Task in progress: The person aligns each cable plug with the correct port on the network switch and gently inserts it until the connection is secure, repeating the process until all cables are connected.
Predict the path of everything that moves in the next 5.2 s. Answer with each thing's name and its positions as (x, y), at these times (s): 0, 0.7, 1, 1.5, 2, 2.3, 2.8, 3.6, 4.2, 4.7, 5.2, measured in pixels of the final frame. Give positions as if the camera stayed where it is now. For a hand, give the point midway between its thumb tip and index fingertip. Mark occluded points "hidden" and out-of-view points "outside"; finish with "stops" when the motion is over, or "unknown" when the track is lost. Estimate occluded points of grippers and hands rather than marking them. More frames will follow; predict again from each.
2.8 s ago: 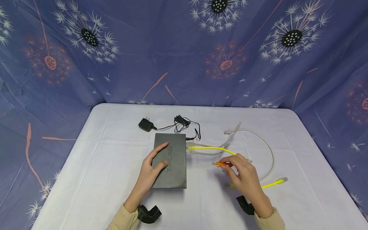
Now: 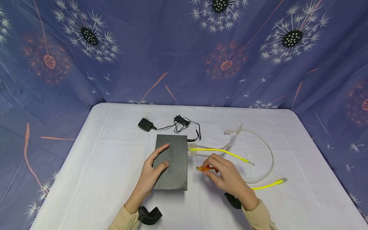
orange ethernet cable: (210, 169) (240, 175) (240, 175) (237, 170) (235, 168) (233, 167) (233, 167) (231, 165) (229, 164) (227, 162) (226, 161)
right hand: (207, 173) (206, 169) (206, 169) (205, 166) (204, 164) (203, 163) (200, 162) (199, 159) (198, 159) stops

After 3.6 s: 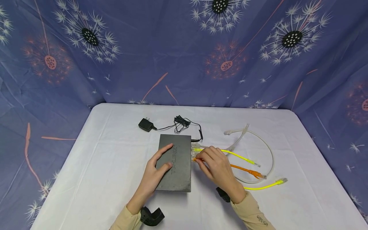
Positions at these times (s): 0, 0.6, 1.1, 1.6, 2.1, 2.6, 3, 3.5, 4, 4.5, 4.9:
orange ethernet cable: (231, 165) (229, 164) (227, 162) (226, 162) (227, 160) (223, 156) stops
right hand: (199, 159) (198, 159) (197, 159) (196, 159) (198, 157) (208, 159) (213, 164) (222, 170) (230, 173) (237, 176) (238, 180)

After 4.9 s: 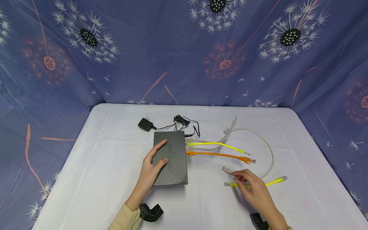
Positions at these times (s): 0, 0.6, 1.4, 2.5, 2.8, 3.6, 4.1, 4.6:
yellow ethernet cable: (266, 185) (264, 186) (263, 187) (263, 186) (259, 186) (247, 185) (240, 182) (235, 175)
right hand: (238, 179) (236, 184) (234, 185) (230, 176) (224, 176) (207, 172) (205, 171) (202, 168)

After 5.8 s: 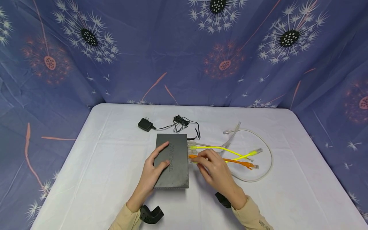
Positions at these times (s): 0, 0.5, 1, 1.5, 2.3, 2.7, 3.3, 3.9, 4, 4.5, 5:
yellow ethernet cable: (229, 161) (228, 159) (227, 159) (226, 160) (225, 159) (225, 158) (224, 158) (223, 157) (224, 156) (222, 154) (221, 153)

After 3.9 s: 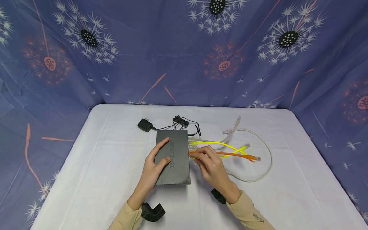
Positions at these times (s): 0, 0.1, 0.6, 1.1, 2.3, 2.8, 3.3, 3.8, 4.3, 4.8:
right hand: (195, 158) (195, 158) (197, 157) (203, 159) (218, 167) (223, 169) (231, 172) (234, 174) stops

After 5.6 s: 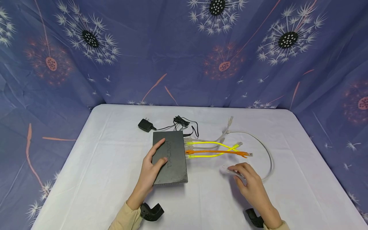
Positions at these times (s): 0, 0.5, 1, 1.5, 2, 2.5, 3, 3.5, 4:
long white ethernet cable: (269, 153) (268, 152) (265, 151) (261, 150) (258, 150) (253, 149) (253, 149) (254, 152) (254, 152)
right hand: (235, 174) (235, 174) (231, 172) (228, 171) (222, 168) (214, 166) (209, 164) (207, 165) (208, 168)

